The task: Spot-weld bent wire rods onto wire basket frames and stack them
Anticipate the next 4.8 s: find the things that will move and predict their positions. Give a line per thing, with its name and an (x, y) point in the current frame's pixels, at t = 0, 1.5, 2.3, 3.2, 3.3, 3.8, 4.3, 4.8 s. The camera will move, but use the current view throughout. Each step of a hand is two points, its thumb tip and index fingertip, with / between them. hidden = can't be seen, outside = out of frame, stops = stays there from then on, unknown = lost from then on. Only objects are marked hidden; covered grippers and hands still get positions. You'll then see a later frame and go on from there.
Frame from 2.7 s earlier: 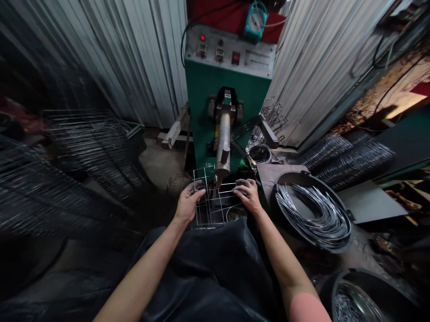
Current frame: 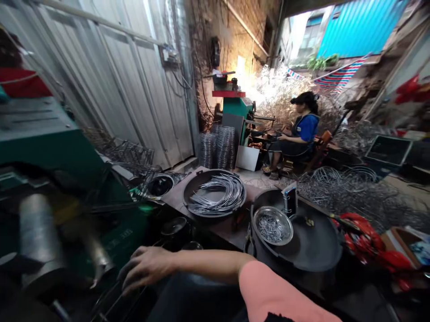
wire basket frame: (111, 304) outside outside outside outside outside outside (90, 316)
right hand: (123, 297)/(121, 290) outside (170, 228)/(172, 227) (168, 247)/(163, 246) (152, 253)/(147, 253) unknown

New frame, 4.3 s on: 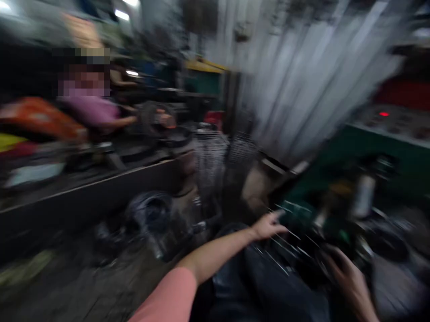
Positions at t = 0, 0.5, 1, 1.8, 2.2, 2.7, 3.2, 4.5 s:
wire basket frame: (296, 240) (308, 249) (310, 251) (310, 252) (312, 253) (311, 248) (313, 243) (310, 244)
left hand: (290, 234)/(291, 216) (307, 237)/(301, 221) (311, 238)/(304, 223) (312, 236)/(305, 222) (312, 238)/(307, 228) (311, 236)/(301, 230) (311, 231)/(301, 225) (313, 229)/(303, 223)
right hand: (291, 219)/(294, 212) (334, 254)/(328, 251) (339, 254)/(332, 250) (341, 252)/(335, 249) (346, 265)/(349, 272) (341, 256)/(345, 267) (341, 249)/(346, 260) (339, 246)/(345, 257)

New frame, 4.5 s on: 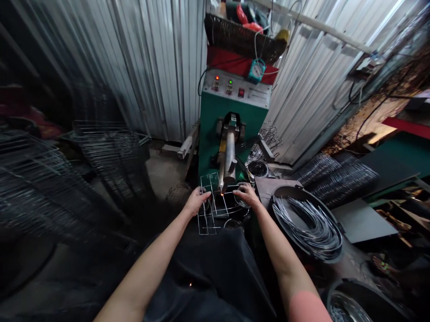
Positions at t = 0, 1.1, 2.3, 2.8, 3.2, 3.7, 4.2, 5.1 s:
wire basket frame: (216, 204) (201, 243) (221, 260) (218, 270) (216, 275) (213, 297) (212, 279) (216, 278)
left hand: (212, 192)/(206, 192) (186, 230)/(185, 224) (155, 219)/(152, 203) unknown
right hand: (232, 190)/(237, 194) (233, 216)/(231, 213) (236, 224)/(231, 219) unknown

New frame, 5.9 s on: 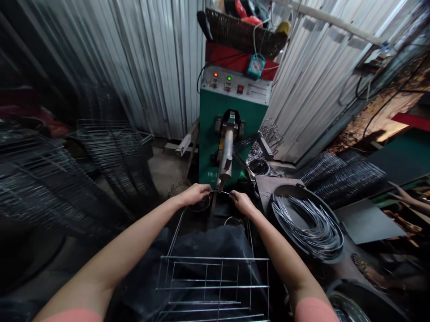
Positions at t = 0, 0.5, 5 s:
wire basket frame: (214, 268) (213, 270) (199, 240)
left hand: (209, 192)/(211, 195) (209, 192)/(209, 195) (193, 256)/(187, 256)
right hand: (230, 196)/(229, 199) (230, 196)/(231, 201) (279, 261)/(277, 253)

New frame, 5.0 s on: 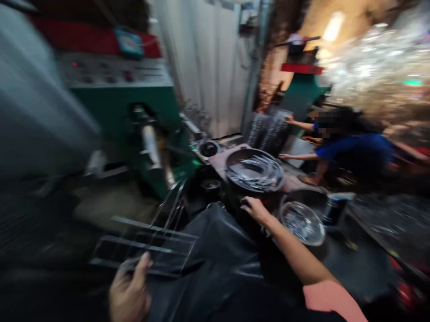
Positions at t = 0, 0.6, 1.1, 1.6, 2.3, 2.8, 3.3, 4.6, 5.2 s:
wire basket frame: (151, 240) (150, 247) (148, 247) (142, 255) (148, 250) (147, 232) (148, 227) (154, 230) (156, 243)
left hand: (148, 255)/(148, 260) (143, 261)/(144, 267) (139, 263)/(142, 274) (114, 278)/(103, 279) (166, 213)/(161, 216) (164, 200)/(159, 202) (164, 194)/(159, 197) (149, 275)/(148, 251) (155, 296)/(177, 280)
right hand: (240, 208)/(237, 204) (172, 203)/(179, 207) (166, 202)/(175, 208) (166, 211)/(176, 217) (166, 203)/(173, 209) (166, 191)/(171, 198) (165, 185)/(170, 192) (173, 201)/(174, 207) (228, 203)/(227, 201)

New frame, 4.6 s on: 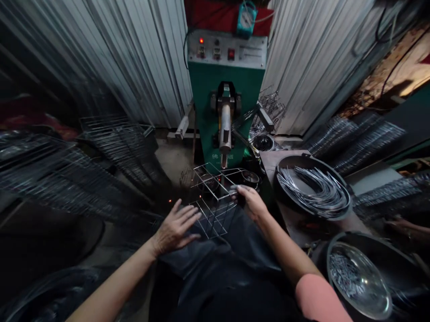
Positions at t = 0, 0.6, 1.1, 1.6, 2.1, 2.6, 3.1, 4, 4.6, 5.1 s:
wire basket frame: (214, 200) (206, 209) (205, 208) (204, 208) (202, 207) (203, 203) (205, 201) (207, 192) stops
left hand: (198, 231)/(202, 213) (194, 247)/(213, 248) unknown
right hand: (236, 185)/(232, 190) (278, 211)/(277, 208) (340, 279)/(340, 276) (341, 262)/(338, 262) (233, 190)/(234, 196) (230, 184)/(232, 189) (227, 175)/(228, 181) (229, 169)/(230, 174) (233, 167)/(234, 166) (231, 170)/(233, 169)

